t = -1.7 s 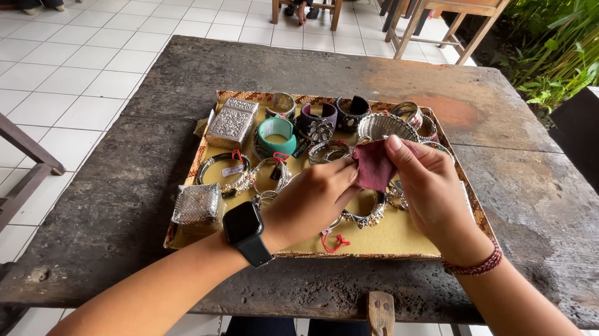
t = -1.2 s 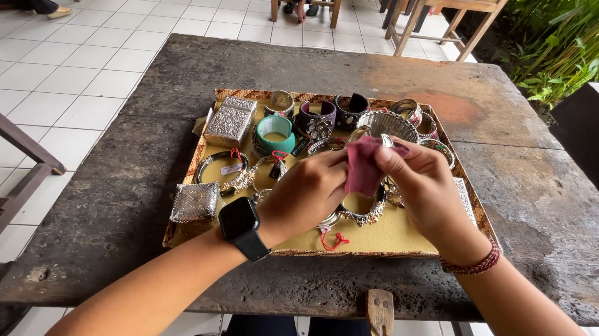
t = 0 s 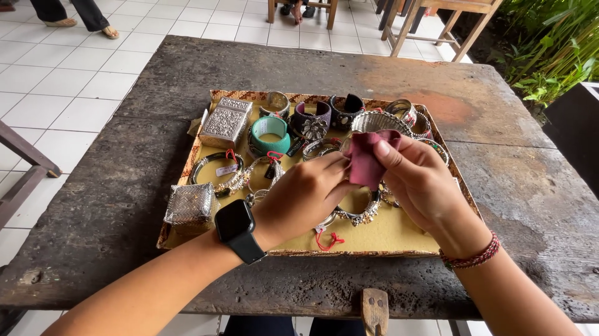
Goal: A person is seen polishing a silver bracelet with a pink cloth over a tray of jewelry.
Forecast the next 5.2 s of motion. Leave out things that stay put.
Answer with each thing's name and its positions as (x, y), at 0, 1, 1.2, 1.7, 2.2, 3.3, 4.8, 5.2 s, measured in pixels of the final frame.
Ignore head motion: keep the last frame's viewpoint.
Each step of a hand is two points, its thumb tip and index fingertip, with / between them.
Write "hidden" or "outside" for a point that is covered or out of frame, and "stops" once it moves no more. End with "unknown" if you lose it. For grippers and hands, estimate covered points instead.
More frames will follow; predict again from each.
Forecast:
silver bracelet with dark stone: (353, 147) (355, 164) (359, 150) (359, 153) (358, 150) (353, 153) (357, 156) (347, 158)
pink polishing cloth: (369, 158) (370, 156) (359, 162) (365, 167) (366, 163) (369, 158) (360, 169) (366, 167)
left hand: (360, 181)/(355, 176) (359, 191)/(353, 181) (353, 185)/(345, 183) (358, 187)/(363, 188) (362, 176)/(365, 187) (354, 180)/(360, 188) (362, 197)/(352, 194) (355, 192)/(352, 192)
right hand: (374, 141)/(365, 153) (380, 143)/(358, 143) (363, 162)/(346, 152) (366, 167)/(350, 158) (362, 152)/(359, 165) (365, 149)/(362, 163) (347, 174)/(348, 173) (360, 152)/(355, 168)

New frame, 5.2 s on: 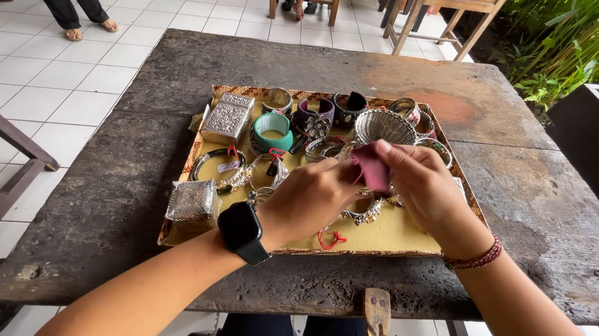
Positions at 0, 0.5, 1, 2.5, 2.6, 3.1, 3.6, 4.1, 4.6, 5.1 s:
silver bracelet with dark stone: (352, 157) (359, 152) (365, 152) (359, 169) (363, 153) (358, 160) (353, 164) (355, 158) (367, 171) (361, 146)
pink polishing cloth: (372, 167) (371, 172) (366, 168) (372, 167) (369, 169) (368, 178) (368, 177) (379, 161) (380, 155) (381, 152)
left hand: (359, 192)/(356, 192) (355, 188)/(349, 188) (355, 181)/(351, 186) (370, 193)/(357, 195) (355, 190)/(350, 191) (357, 200)/(355, 199) (372, 191)/(358, 199) (379, 194)/(363, 198) (371, 200)/(366, 195) (360, 156)/(362, 168)
right hand: (366, 152)/(359, 168) (372, 158)/(404, 190) (363, 178)/(351, 162) (369, 159)/(360, 168) (368, 171)/(349, 149) (359, 180)/(354, 178) (350, 174)/(357, 180) (361, 169)/(361, 181) (376, 137)/(364, 153) (364, 159)/(359, 164)

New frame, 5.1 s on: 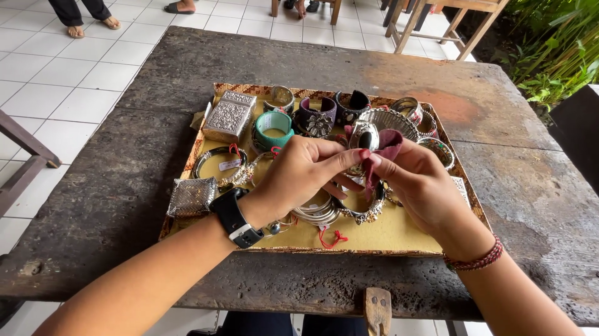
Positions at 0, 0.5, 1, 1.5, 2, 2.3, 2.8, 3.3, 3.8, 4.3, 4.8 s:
silver bracelet with dark stone: (363, 145) (359, 164) (353, 163) (357, 168) (370, 165) (365, 174) (377, 162) (356, 170) (366, 157) (361, 162) (357, 167)
pink polishing cloth: (383, 151) (382, 166) (380, 164) (386, 170) (400, 164) (389, 177) (403, 163) (384, 169) (393, 162) (387, 166) (382, 163)
left hand: (362, 155)/(364, 167) (357, 184)/(383, 147) (357, 179)/(363, 150) (360, 187)/(361, 160) (372, 188)/(363, 165) (374, 196)/(358, 180) (371, 179)/(358, 169) (369, 189)/(359, 167) (358, 174)/(372, 138) (364, 179)/(367, 147) (356, 180)/(362, 155)
right hand: (366, 157)/(361, 163) (374, 173)/(363, 176) (369, 168)/(356, 166) (378, 181)/(373, 186) (402, 172)/(392, 187) (374, 181)/(369, 195) (407, 171)/(407, 192) (379, 157)/(379, 193) (387, 170)/(383, 190) (388, 164)/(371, 181) (370, 177)/(371, 178)

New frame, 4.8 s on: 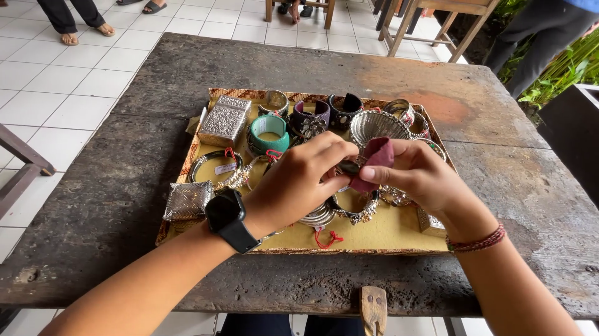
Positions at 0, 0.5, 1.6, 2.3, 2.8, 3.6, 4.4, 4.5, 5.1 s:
silver bracelet with dark stone: (350, 167) (349, 151) (357, 154) (355, 162) (351, 154) (345, 160) (355, 171) (355, 175) (357, 168)
pink polishing cloth: (374, 163) (367, 145) (399, 129) (392, 135) (393, 139) (368, 158) (371, 176) (368, 186) (372, 187)
left hand: (350, 180)/(355, 155) (348, 160)/(341, 142) (351, 156)/(337, 156) (357, 181)/(348, 155) (352, 170)/(344, 145) (343, 171)/(345, 143) (345, 168)/(356, 160) (345, 171)/(361, 154) (348, 186)/(360, 148)
right hand: (363, 177)/(365, 177) (362, 158)/(346, 143) (401, 148)/(398, 126) (398, 136)/(386, 133) (404, 139)/(392, 139) (380, 158)/(362, 139) (371, 173)/(360, 166) (371, 171)/(359, 167) (370, 177)/(360, 169)

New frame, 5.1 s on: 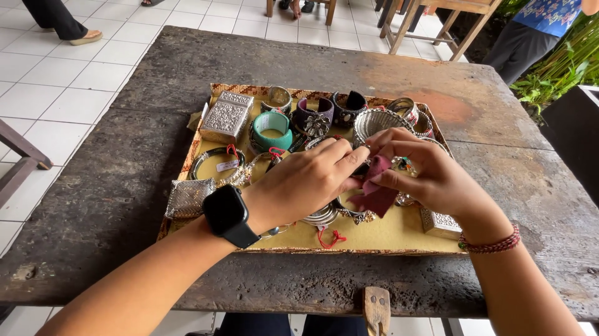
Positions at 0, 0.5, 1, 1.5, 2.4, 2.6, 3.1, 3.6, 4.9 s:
silver bracelet with dark stone: (362, 168) (361, 171) (363, 170) (355, 161) (362, 166) (359, 168) (367, 163) (354, 184) (353, 192)
pink polishing cloth: (377, 188) (375, 192) (383, 193) (374, 175) (384, 174) (384, 173) (391, 164) (371, 187) (373, 183)
left hand: (353, 186)/(366, 148) (353, 187)/(365, 152) (347, 176)/(369, 150) (337, 150)/(347, 133) (349, 156)/(358, 145) (346, 148)/(357, 136) (364, 159)/(371, 145) (355, 175)/(358, 177) (350, 169)/(352, 186)
right hand: (376, 177)/(366, 169) (372, 185)/(372, 178) (371, 180)/(363, 173) (371, 182)/(356, 176) (389, 159)/(367, 168) (384, 150)/(367, 161) (384, 132)/(370, 156) (361, 166)/(367, 166) (366, 185)/(350, 171)

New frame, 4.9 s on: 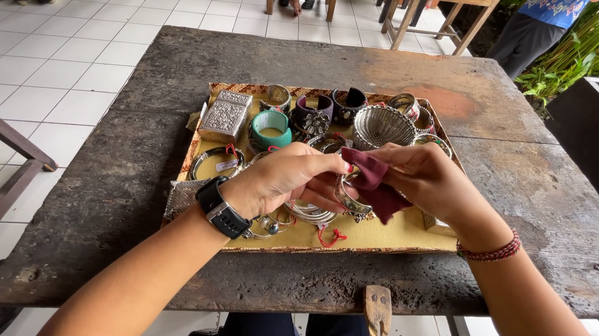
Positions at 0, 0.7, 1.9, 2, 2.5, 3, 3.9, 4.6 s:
silver bracelet with dark stone: (354, 191) (360, 189) (357, 162) (358, 160) (359, 158) (362, 157) (376, 170) (380, 173)
pink polishing cloth: (374, 182) (379, 183) (379, 167) (380, 170) (376, 169) (387, 158) (399, 183) (412, 167)
left hand: (351, 168)/(352, 185) (355, 175)/(360, 190) (354, 167)/(354, 142) (355, 168)/(355, 139) (357, 170)/(360, 142) (357, 176)/(377, 135) (345, 174)/(379, 158) (356, 175)/(380, 150)
right hand: (367, 184)/(350, 170) (369, 177)/(365, 169) (377, 150)/(385, 158) (380, 147)/(387, 152) (383, 149)/(390, 157) (378, 160)/(393, 148) (384, 184)/(385, 172) (415, 182)/(403, 184)

